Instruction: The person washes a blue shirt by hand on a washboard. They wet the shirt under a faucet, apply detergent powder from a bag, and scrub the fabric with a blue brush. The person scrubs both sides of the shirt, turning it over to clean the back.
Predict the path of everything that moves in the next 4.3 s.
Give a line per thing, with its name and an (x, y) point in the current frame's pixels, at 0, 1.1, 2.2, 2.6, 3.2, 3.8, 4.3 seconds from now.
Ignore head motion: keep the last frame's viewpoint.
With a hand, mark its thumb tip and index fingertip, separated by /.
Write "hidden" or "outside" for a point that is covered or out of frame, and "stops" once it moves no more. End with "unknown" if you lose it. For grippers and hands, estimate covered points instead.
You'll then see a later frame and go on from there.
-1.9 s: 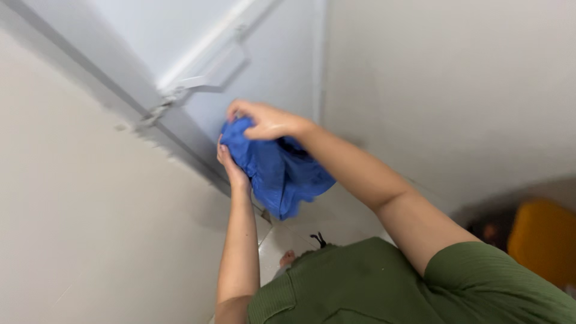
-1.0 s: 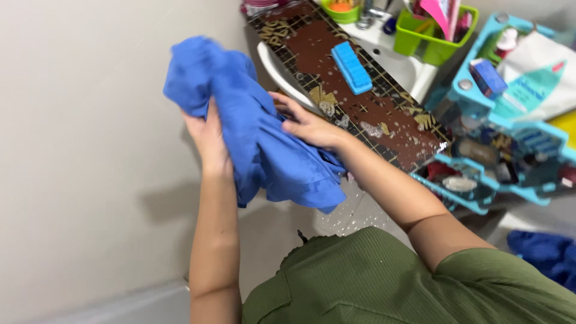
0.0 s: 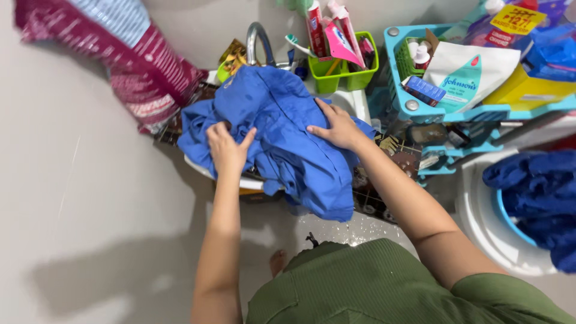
blue shirt: (279, 135) (281, 161) (306, 160) (301, 160) (297, 163) (300, 155) (307, 165)
left hand: (255, 130)/(224, 122) (254, 169)/(251, 163) (297, 166)/(283, 122) (270, 150)/(271, 145) (259, 141)/(257, 132) (271, 122)/(246, 73) (269, 107)/(255, 91)
right hand: (311, 131)/(319, 101) (320, 154)/(320, 142) (322, 173)/(339, 126) (338, 155)/(336, 129) (310, 155)/(316, 124) (310, 89)/(305, 62) (335, 104)/(342, 88)

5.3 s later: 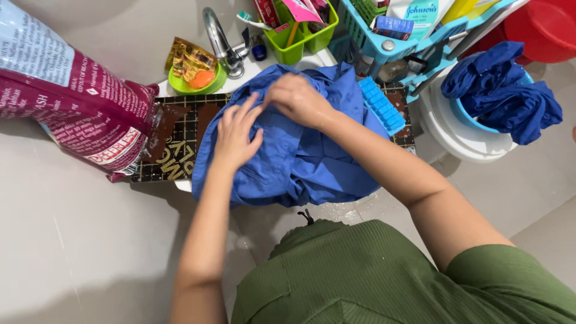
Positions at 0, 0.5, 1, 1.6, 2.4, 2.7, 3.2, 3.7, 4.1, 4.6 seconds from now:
blue shirt: (292, 144) (290, 141) (291, 144) (292, 142) (291, 148) (295, 140) (293, 131) (288, 139) (280, 145) (282, 147)
small red and white packet: hidden hidden hidden (242, 137) (289, 93) (309, 75) (390, 13) (395, 16) stops
left hand: (261, 134)/(259, 109) (226, 143)/(228, 131) (247, 146)/(240, 149) (235, 147)/(217, 137) (243, 126)/(228, 112) (243, 123)/(230, 114) (244, 122)/(228, 112) (221, 129)/(217, 114) (231, 119)/(216, 126) (224, 117)/(213, 129)
right hand: (273, 105)/(267, 103) (256, 137)/(248, 134) (268, 139)/(272, 119) (251, 138)/(255, 130) (255, 135)/(255, 128) (320, 85)/(316, 69) (384, 9)/outside (241, 132)/(244, 120) (249, 126)/(263, 133) (267, 148)/(284, 130)

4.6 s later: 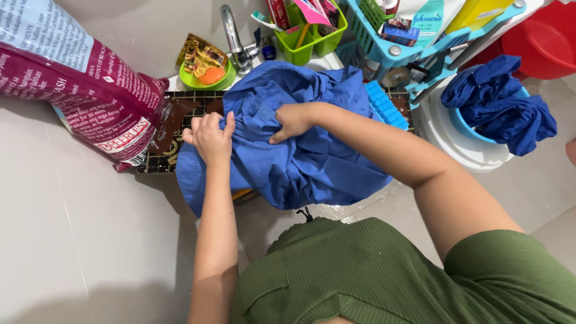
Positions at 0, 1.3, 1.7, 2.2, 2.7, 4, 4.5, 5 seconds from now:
blue shirt: (288, 144) (297, 138) (298, 137) (297, 136) (301, 137) (261, 137) (244, 139) (244, 145)
small black stick-shaped item: hidden (484, 7) (448, 17) (442, 25) stops
left hand: (233, 113)/(222, 124) (230, 117)/(223, 125) (230, 117)/(223, 124) (229, 116)/(221, 119) (277, 137)/(263, 113) (237, 106)/(243, 99) (250, 117)/(237, 108) (236, 133)/(223, 107)
right hand: (273, 144)/(290, 129) (424, 35)/(434, 25) (419, 38)/(418, 27) (420, 26)/(429, 19) (353, 155)/(372, 119) (337, 168)/(345, 143) (272, 145)/(278, 129) (299, 174)/(293, 147)

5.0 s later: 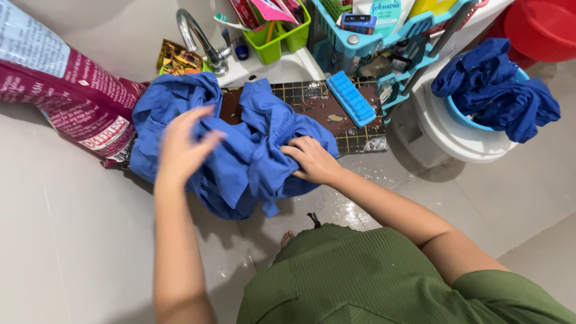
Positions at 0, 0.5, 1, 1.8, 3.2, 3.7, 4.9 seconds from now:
blue shirt: (234, 148) (239, 150) (233, 160) (256, 193) (270, 151) (270, 147) (269, 143)
blue scrub brush: (351, 99) (351, 99) (351, 99) (351, 99) (351, 99) (369, 77) (356, 74)
left hand: (221, 137)/(208, 113) (147, 161)/(150, 149) (202, 174)/(192, 156) (197, 182)/(207, 180) (228, 125)/(214, 107) (234, 128)/(220, 103) (237, 124)/(221, 101)
right hand: (291, 173)/(282, 147) (317, 124)/(319, 115) (232, 160)/(227, 157) (285, 206)/(279, 191) (305, 95)/(300, 82) (356, 87)/(361, 64) (359, 77)/(366, 53)

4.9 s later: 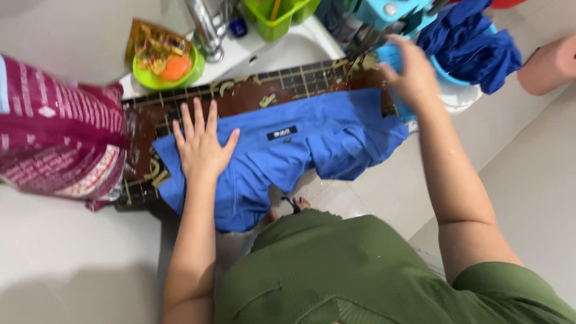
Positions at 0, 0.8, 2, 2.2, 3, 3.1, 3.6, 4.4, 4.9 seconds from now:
blue shirt: (279, 153) (267, 154) (272, 163) (260, 153) (264, 159) (266, 165) (270, 166) (278, 170) (255, 180)
blue scrub brush: (396, 79) (372, 112) (372, 112) (372, 112) (372, 112) (372, 112) (372, 112) (375, 135) (372, 134)
left hand: (237, 133)/(211, 103) (219, 133)/(202, 128) (222, 163)/(186, 155) (238, 209)/(185, 221) (248, 223)/(227, 217) (263, 235)/(242, 221) (246, 236)/(244, 229) (192, 186)/(183, 198) (148, 149)/(139, 159)
right hand: (382, 69)/(392, 39) (359, 128)/(353, 115) (262, 177)/(245, 145) (264, 170)/(248, 136) (263, 173)/(247, 140) (265, 172)/(248, 140) (265, 174)/(249, 140) (326, 136)/(344, 105) (353, 140)/(381, 117)

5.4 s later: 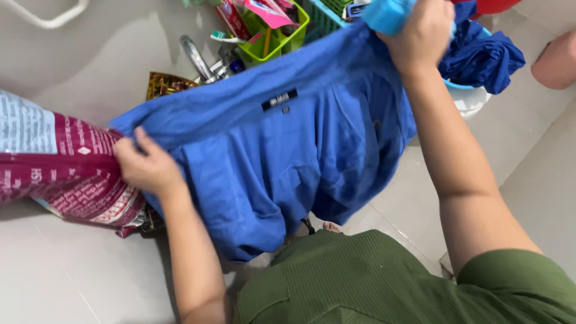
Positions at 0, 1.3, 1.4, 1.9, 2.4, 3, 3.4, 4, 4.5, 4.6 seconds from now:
blue shirt: (279, 144) (273, 154) (273, 154) (279, 149) (273, 153) (271, 156) (270, 151) stops
blue scrub brush: (396, 14) (203, 146) (200, 146) (193, 179) stops
chrome faucet handle: (221, 61) (213, 54) (211, 52) (221, 62) (221, 62) (221, 62) (221, 62) (221, 62) (216, 58) (216, 56)
left hand: (142, 128)/(139, 143) (215, 141)/(197, 125) (219, 140)/(204, 135) (212, 148)/(199, 134) (226, 147)/(203, 127) (231, 138)/(208, 122) (233, 136)/(210, 119) (246, 136)/(208, 119) (249, 130)/(202, 121) (246, 128)/(200, 123)
right hand: (388, 30)/outside (219, 52)/(209, 44) (220, 50)/(218, 48) (219, 146)/(206, 127) (234, 151)/(221, 130) (248, 146)/(244, 119) (277, 130)/(273, 107) (222, 115)/(221, 109) (222, 31)/(215, 35) (217, 27)/(211, 31)

